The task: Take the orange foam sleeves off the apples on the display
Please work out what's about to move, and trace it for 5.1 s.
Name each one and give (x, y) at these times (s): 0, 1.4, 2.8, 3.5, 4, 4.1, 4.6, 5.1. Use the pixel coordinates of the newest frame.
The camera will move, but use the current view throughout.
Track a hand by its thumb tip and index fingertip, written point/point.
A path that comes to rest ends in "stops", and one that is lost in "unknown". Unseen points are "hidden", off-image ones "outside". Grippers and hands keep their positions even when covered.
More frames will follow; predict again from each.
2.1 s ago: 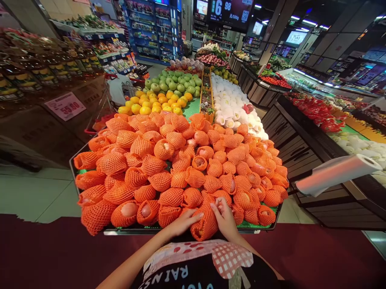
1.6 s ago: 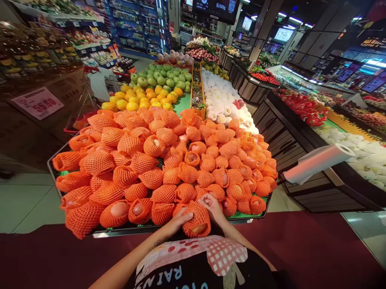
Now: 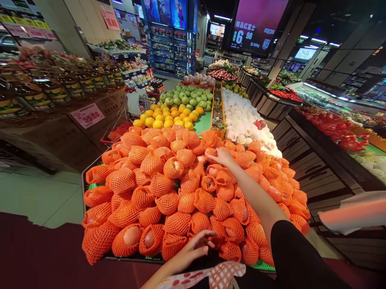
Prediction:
reddish apple: hidden (207, 162) (216, 190) stops
orange foam sleeve: hidden (242, 167) (237, 212) (218, 233) (233, 249) (232, 255) (225, 270) (220, 217)
wide orange foam sleeve: hidden (239, 163) (230, 214) (237, 232) (230, 249) (228, 254) (211, 274) (208, 236)
left hand: (208, 249)/(215, 235) (217, 163)/(213, 156) (225, 208)/(231, 212) (204, 228)/(208, 215) (225, 246)/(227, 235) (229, 262)/(233, 241) (223, 278)/(224, 264) (214, 205)/(213, 206)
right hand: (208, 157)/(214, 154) (240, 169)/(243, 164) (250, 223)/(251, 214) (259, 231)/(258, 220) (237, 262)/(237, 249) (233, 269)/(236, 254) (230, 273)/(238, 266) (230, 228)/(228, 219)

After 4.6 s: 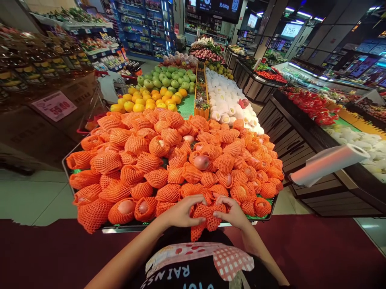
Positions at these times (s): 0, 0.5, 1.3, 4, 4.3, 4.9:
reddish apple: (201, 162) (201, 162) (203, 163) (215, 175) (209, 166) (203, 163)
orange foam sleeve: (208, 214) (204, 179) (203, 164) (214, 175) (208, 166) (203, 163)
wide orange foam sleeve: (200, 224) (197, 199) stops
left hand: (206, 218)/(207, 209) (197, 169)/(197, 172) (197, 154)/(196, 157) (196, 181)/(200, 179) (192, 191)/(192, 190) (168, 189)/(169, 191)
right hand: (212, 214)/(219, 211) (212, 186)/(212, 182) (208, 163)/(206, 162) (209, 179)/(216, 169) (205, 174)/(210, 156) (186, 137)/(191, 137)

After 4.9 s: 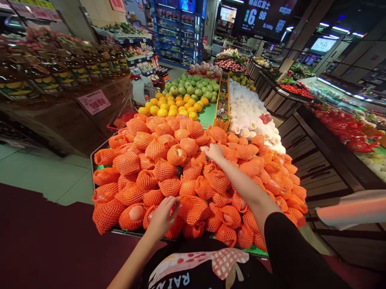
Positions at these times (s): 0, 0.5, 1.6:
wide orange foam sleeve: (192, 209) (192, 209) (221, 249)
red-yellow apple: (204, 149) (208, 151) (215, 212)
left hand: (180, 205)/(180, 206) (174, 203)/(173, 204) (224, 244)/(226, 229)
right hand: (204, 149)/(209, 150) (203, 147)/(211, 145) (228, 223)/(220, 225)

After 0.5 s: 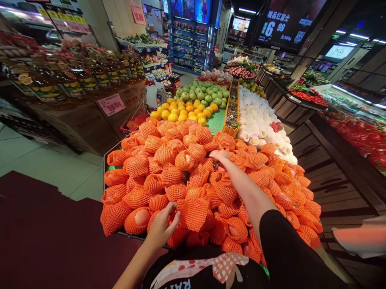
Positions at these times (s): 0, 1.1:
wide orange foam sleeve: (194, 213) (226, 267)
red-yellow apple: (215, 158) (221, 225)
left hand: (180, 212)/(179, 212) (231, 263)/(233, 245)
right hand: (211, 154)/(219, 152) (235, 238)/(227, 240)

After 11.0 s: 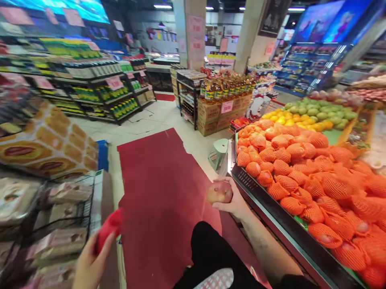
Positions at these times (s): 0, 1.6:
red-yellow apple: (220, 193) (214, 109)
right hand: (214, 206)/(220, 182) (215, 104)/(216, 108)

